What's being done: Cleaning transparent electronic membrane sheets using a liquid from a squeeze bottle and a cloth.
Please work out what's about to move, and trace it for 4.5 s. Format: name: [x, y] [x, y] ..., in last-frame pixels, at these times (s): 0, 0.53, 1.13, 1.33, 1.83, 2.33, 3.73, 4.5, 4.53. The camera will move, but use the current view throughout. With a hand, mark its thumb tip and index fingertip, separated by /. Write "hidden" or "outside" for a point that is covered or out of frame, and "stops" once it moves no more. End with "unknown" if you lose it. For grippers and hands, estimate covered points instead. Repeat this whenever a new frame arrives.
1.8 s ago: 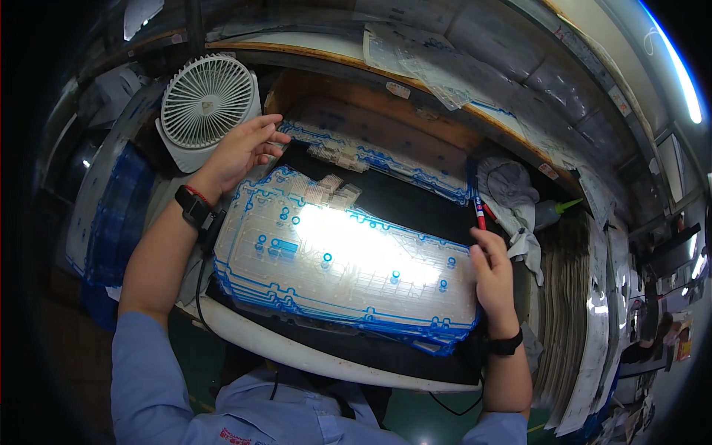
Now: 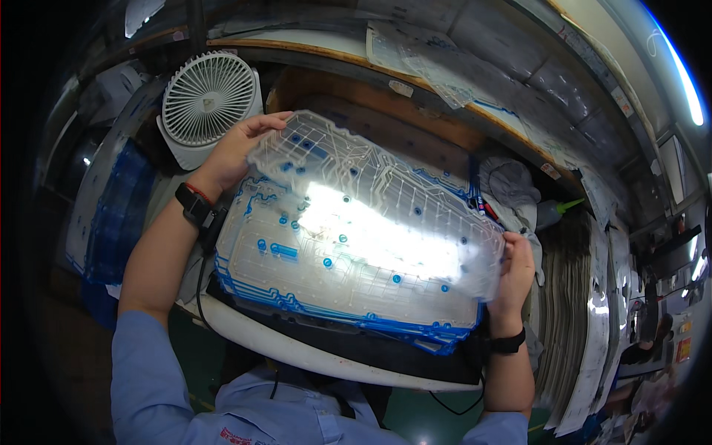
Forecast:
transparent membrane sheet with blue edging: [376, 202] [386, 197] [383, 142] [383, 142] [383, 142] [383, 142] hidden hidden hidden
transparent membrane sheet with blue edging: [349, 271] [349, 271] [349, 271] [356, 261] [375, 231] [374, 228] [385, 193] stops
left hand: [276, 129]/[286, 125] [282, 137]/[283, 152] [270, 121]/[283, 118] [272, 126]/[286, 125] [287, 158]/[296, 153] [290, 159]/[304, 132] [276, 139]/[288, 130] [282, 138]/[291, 148] [280, 135]/[290, 146]
right hand: [509, 242]/[505, 232] [500, 243]/[506, 224] [472, 250]/[472, 236] [471, 251]/[472, 243] [496, 241]/[493, 235] [498, 239]/[495, 234] [502, 243]/[512, 221] stops

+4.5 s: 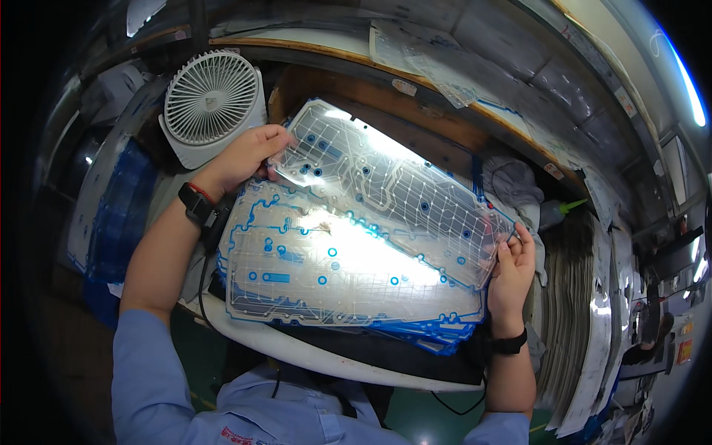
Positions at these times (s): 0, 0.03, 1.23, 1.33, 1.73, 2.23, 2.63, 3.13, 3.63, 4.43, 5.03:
transparent membrane sheet with blue edging: [390, 197] [391, 194] [393, 136] [393, 136] hidden hidden hidden hidden hidden hidden hidden
transparent membrane sheet with blue edging: [353, 274] [353, 274] [393, 212] [393, 210] [387, 188] [384, 192] [392, 193] [381, 150] [387, 141] stops
transparent membrane sheet with blue edging: hidden hidden [357, 267] [357, 267] [357, 267] [357, 267] [357, 267] [357, 267] [359, 264] [371, 231] [387, 216]
left hand: [284, 137]/[294, 147] [282, 134]/[293, 144] [289, 149]/[294, 158] [288, 148]/[294, 154] [284, 138]/[289, 142] [277, 125]/[287, 122] [280, 128]/[293, 130] [273, 119]/[286, 122] [276, 125]/[291, 128] [291, 159]/[292, 162] [288, 149]/[294, 152]
right hand: [504, 243]/[514, 223] [505, 243]/[514, 223] [515, 237]/[514, 232] [515, 238]/[512, 231] [506, 239]/[499, 235] [522, 243]/[512, 241] [499, 247]/[514, 221] [500, 243]/[509, 221] [476, 252]/[481, 241] [489, 243]/[494, 231] [502, 240]/[501, 230]

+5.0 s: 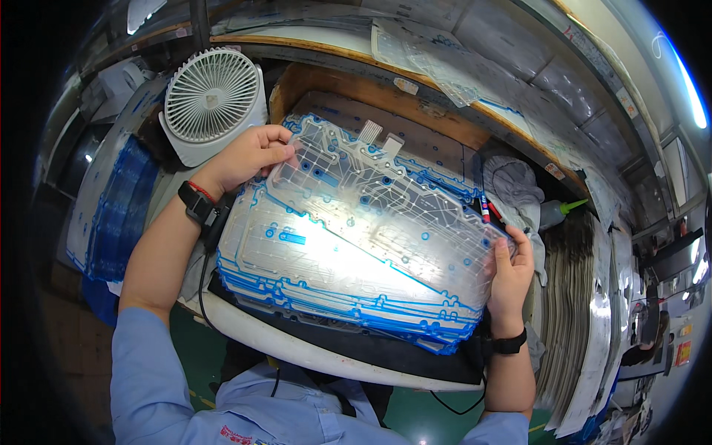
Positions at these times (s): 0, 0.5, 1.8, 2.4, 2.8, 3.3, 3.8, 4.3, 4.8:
transparent membrane sheet with blue edging: [388, 215] [387, 183] [390, 178] [390, 138] [390, 138] hidden hidden hidden hidden
transparent membrane sheet with blue edging: [347, 258] [347, 258] [347, 258] [365, 245] [389, 211] [398, 169] [393, 191] [388, 181] [388, 150]
left hand: [290, 147]/[295, 150] [283, 130]/[291, 133] [277, 124]/[288, 133] [277, 121]/[292, 125] [291, 145]/[295, 151] [277, 124]/[286, 124] [283, 127]/[296, 129] [280, 123]/[291, 134] [267, 109]/[280, 107]
right hand: [503, 240]/[503, 230] [509, 241]/[499, 232] [505, 244]/[516, 220] [502, 241]/[498, 236] [518, 238]/[512, 232] [520, 241]/[509, 237] [503, 245]/[515, 223] [502, 244]/[513, 221] [499, 242]/[503, 224]

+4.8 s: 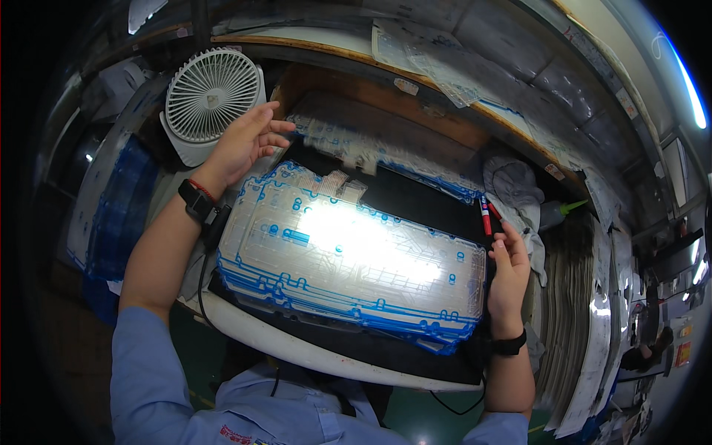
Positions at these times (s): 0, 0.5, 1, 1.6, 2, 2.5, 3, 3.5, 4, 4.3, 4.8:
transparent membrane sheet with blue edging: [387, 150] [388, 164] [391, 161] [378, 140] [372, 143] [381, 141] hidden hidden hidden hidden hidden
transparent membrane sheet with blue edging: [362, 249] [363, 250] [348, 247] [346, 249] [349, 249] [351, 246] [378, 192] [388, 178] [391, 181] stops
left hand: [267, 109]/[280, 108] [292, 139]/[303, 142] [301, 143]/[310, 136] [296, 142]/[297, 149] [285, 132]/[287, 141] [283, 118]/[299, 120] [291, 138]/[300, 141] [285, 129]/[295, 133] [283, 130]/[290, 140] stops
right hand: [498, 242]/[502, 224] [479, 250]/[481, 242] [483, 250]/[485, 240] [484, 247]/[485, 239] [484, 248]/[485, 238] [490, 246]/[490, 237] [506, 238]/[504, 228] [505, 239]/[497, 240] stops

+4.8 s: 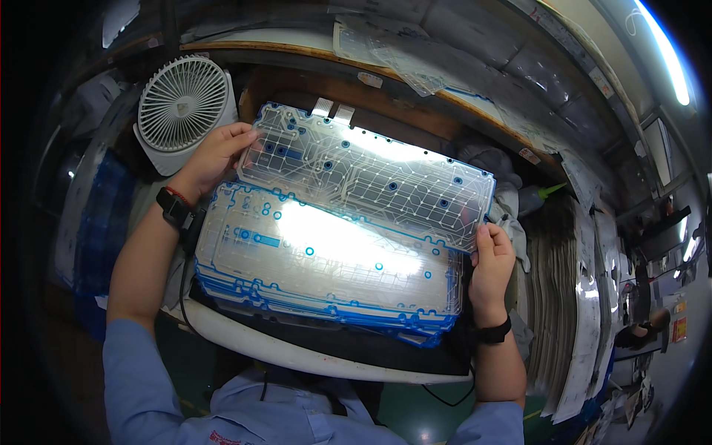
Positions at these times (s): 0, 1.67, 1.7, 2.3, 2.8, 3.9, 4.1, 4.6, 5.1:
transparent membrane sheet with blue edging: [362, 176] [350, 156] [350, 151] [353, 133] [353, 133] hidden hidden hidden hidden
transparent membrane sheet with blue edging: [334, 251] [334, 251] [334, 251] [339, 248] [351, 221] [363, 164] [353, 181] [357, 191] [354, 137]
left hand: [252, 133]/[260, 139] [242, 120]/[257, 127] [242, 118]/[257, 124] [250, 126]/[265, 136] [255, 135]/[266, 146] [247, 126]/[256, 123] [248, 128]/[257, 121] [257, 138]/[267, 144] [238, 118]/[251, 117]
right hand: [483, 227]/[474, 228] [476, 230]/[481, 209] [475, 230]/[479, 209] [456, 237]/[457, 225] [470, 230]/[471, 219] [491, 228]/[482, 225] [483, 231]/[479, 222] [476, 233]/[487, 210] [474, 231]/[479, 210]

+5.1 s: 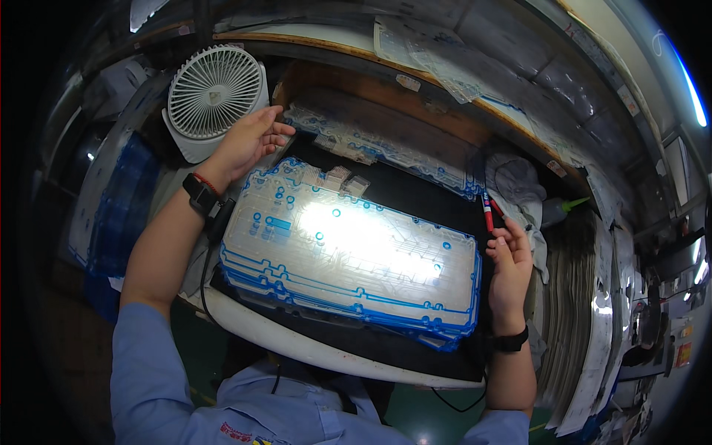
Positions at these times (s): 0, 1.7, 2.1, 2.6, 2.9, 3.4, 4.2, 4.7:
transparent membrane sheet with blue edging: [352, 241] [374, 215] [389, 194] [402, 161] [385, 193] [393, 185] [389, 139] [389, 139]
transparent membrane sheet with blue edging: hidden hidden [350, 250] [350, 250] [350, 250] [350, 250] [357, 244] [371, 221]
left hand: [271, 111]/[284, 111] [287, 116]/[308, 122] [292, 131]/[297, 133] [282, 121]/[288, 120] [286, 123]/[297, 114] [288, 127]/[295, 136] [280, 118]/[296, 122] [293, 139]/[300, 140]
right hand: [499, 240]/[505, 219] [506, 238]/[503, 230] [513, 236]/[507, 228] [516, 236]/[502, 233] [503, 239]/[508, 220] [500, 241]/[509, 218] [473, 251]/[474, 240] [481, 242]/[482, 231]

